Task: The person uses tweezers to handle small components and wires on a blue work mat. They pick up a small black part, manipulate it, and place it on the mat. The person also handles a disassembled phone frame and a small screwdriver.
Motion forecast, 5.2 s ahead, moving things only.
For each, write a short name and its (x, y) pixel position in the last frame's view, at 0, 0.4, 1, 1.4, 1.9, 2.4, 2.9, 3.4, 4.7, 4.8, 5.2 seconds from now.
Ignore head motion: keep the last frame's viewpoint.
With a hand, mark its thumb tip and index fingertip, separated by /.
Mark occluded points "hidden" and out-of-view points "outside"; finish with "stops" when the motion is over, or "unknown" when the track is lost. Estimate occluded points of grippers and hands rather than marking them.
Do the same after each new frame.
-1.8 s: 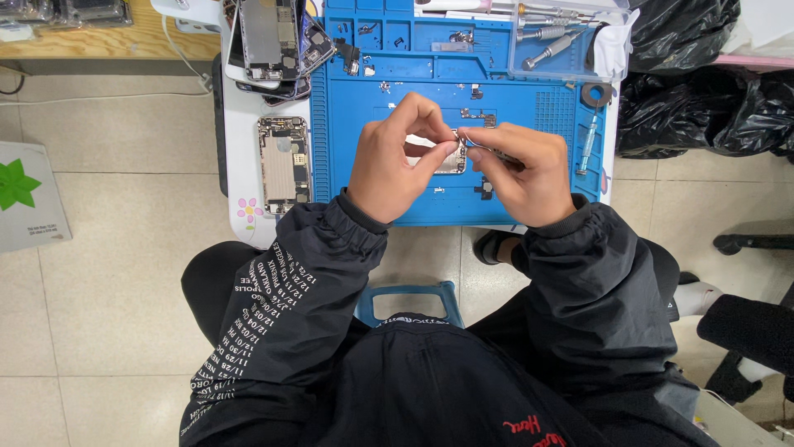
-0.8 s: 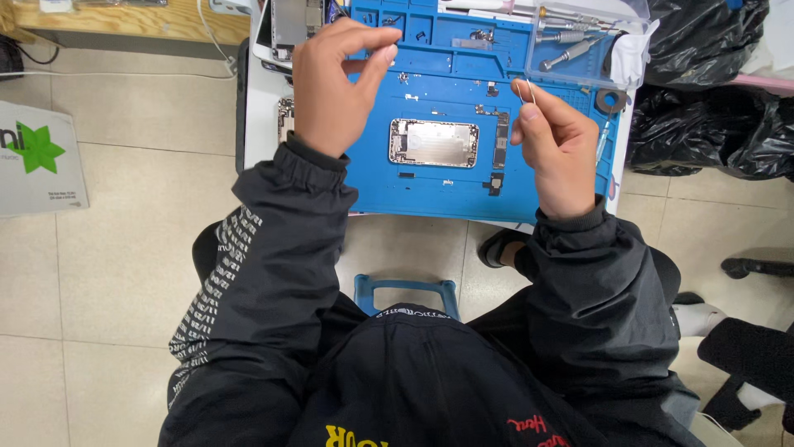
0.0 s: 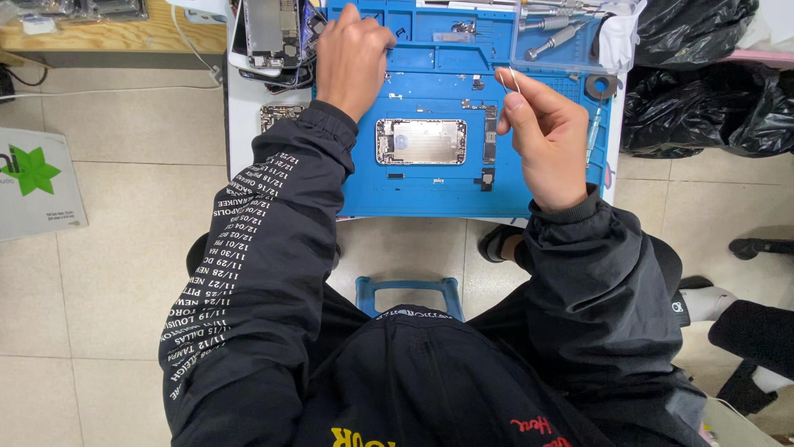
curved metal tweezers: (515, 94) (508, 94) (503, 98) (516, 90) (520, 87) (513, 91) (522, 88) (481, 124) (484, 127) (484, 125) (496, 126)
empty silver phone frame: (421, 142) (421, 142) (421, 142) (421, 142) (421, 142) (426, 142) (437, 109) (449, 169) (449, 166) stops
left hand: (375, 41)/(391, 44) (376, 42)/(386, 45) (383, 40)/(381, 39) (446, 92)/(407, 98) (459, 158)/(454, 118) (453, 162)/(465, 118) (464, 81)/(456, 35) (466, 133)/(460, 111) (462, 131)/(461, 99) (461, 131)/(460, 99) (463, 126)/(451, 89)
right hand: (510, 96)/(501, 71) (504, 97)/(495, 73) (499, 102)/(489, 78) (512, 93)/(498, 83) (515, 90)/(500, 83) (512, 93)/(498, 87) (522, 89)/(507, 76) (475, 114)/(473, 121) (479, 110)/(470, 115) (479, 109)/(470, 114) (476, 119)/(492, 100)

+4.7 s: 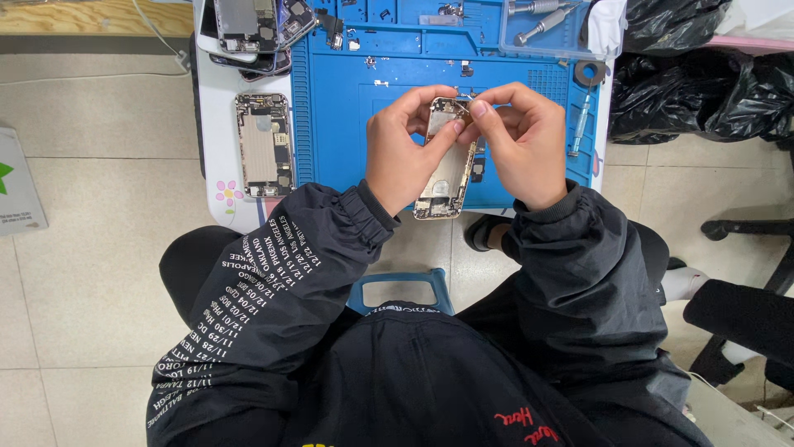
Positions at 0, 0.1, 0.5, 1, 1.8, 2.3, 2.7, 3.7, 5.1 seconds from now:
curved metal tweezers: (480, 117) (481, 115) (495, 116) (495, 117) (531, 98) (528, 97) (526, 99) (508, 112) (509, 119)
empty silver phone frame: (447, 159) (446, 158) (441, 156) (438, 155) (398, 110) (410, 128) stops
tiny dark metal component: hidden hidden hidden (445, 96) (486, 67) (480, 64) (478, 67) (460, 90) (465, 102)
left hand: (456, 120)/(456, 87) (456, 121)/(455, 87) (458, 116)/(445, 76) (459, 120)/(447, 83) (418, 67)/(431, 31) (444, 116)/(461, 97) (451, 116)/(449, 98) (451, 90)/(470, 83) (469, 109)/(478, 92)
right hand: (475, 99)/(466, 104) (475, 97)/(466, 103) (473, 109)/(490, 89) (469, 105)/(473, 97) (510, 82)/(512, 76) (505, 82)/(507, 75) (503, 81)/(504, 76) (479, 99)/(485, 92) (480, 109)/(485, 100)

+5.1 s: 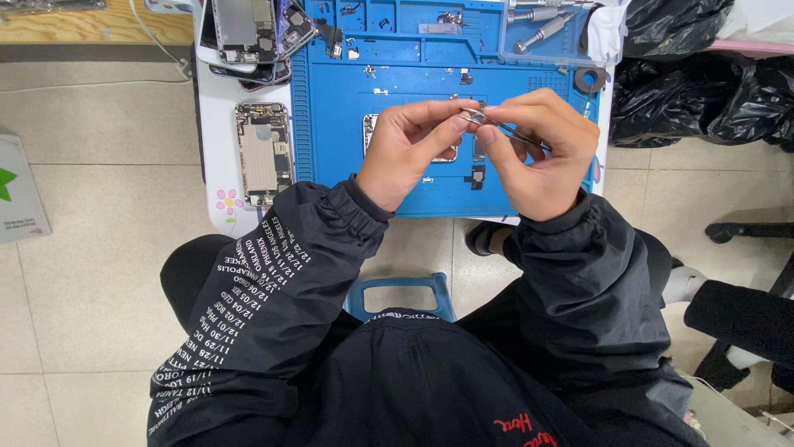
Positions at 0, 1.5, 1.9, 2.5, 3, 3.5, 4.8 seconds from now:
curved metal tweezers: (506, 132) (503, 135) (500, 139) (496, 138) (493, 129) (488, 129) (486, 129)
left hand: (466, 122)/(475, 104) (473, 129)/(480, 112) (469, 134)/(477, 125) (457, 124)/(471, 125) (454, 114)/(473, 107) (454, 113)/(469, 104) (455, 108)/(463, 101)
right hand: (478, 121)/(483, 113) (482, 120)/(482, 118) (475, 129)/(480, 124) (477, 130)/(459, 106) (476, 119)/(461, 93) (473, 121)/(462, 91) (475, 122)/(468, 94)

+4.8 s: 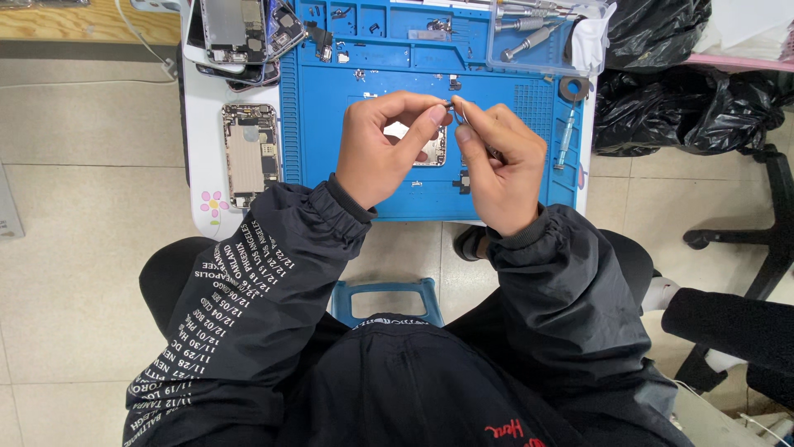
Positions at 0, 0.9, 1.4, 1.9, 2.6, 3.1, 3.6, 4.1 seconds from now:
left hand: (444, 111)/(451, 105) (445, 123)/(449, 115) (449, 128)/(454, 120) (446, 126)/(452, 117) stops

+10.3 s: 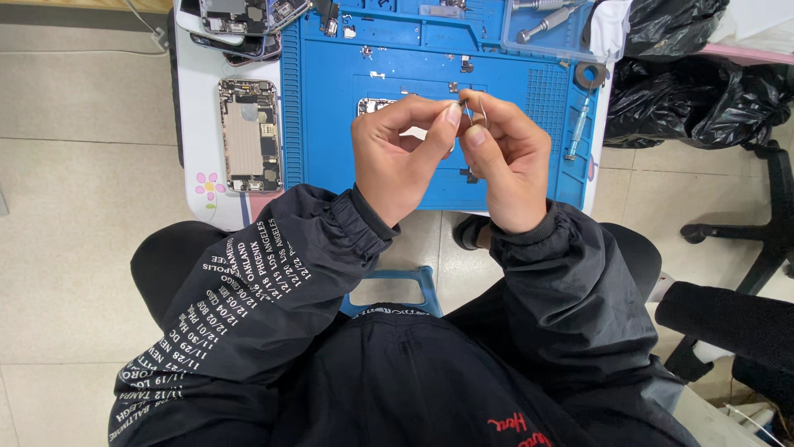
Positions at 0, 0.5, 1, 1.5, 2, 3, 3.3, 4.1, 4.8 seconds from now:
curved metal tweezers: (479, 123) (477, 122) (482, 121) (484, 120) (484, 118) (525, 139) (512, 142) stops
tiny dark metal component: (462, 102) (465, 106) (467, 108) (467, 109) (466, 108) (476, 116) stops
left hand: (458, 112)/(464, 105) (460, 114)/(468, 109) (463, 116)/(469, 109) (464, 118)/(468, 110) (464, 116)/(467, 109) (467, 126)/(479, 125) (466, 125)/(466, 130) (467, 131)/(463, 131) (471, 130)/(482, 129)
right hand: (471, 128)/(464, 95) (471, 128)/(464, 100) (474, 123)/(465, 100) (479, 125)/(467, 106) (483, 123)/(468, 106) (474, 117)/(479, 111) (475, 119)/(477, 117) (475, 121)/(480, 124) (482, 123)/(484, 129)

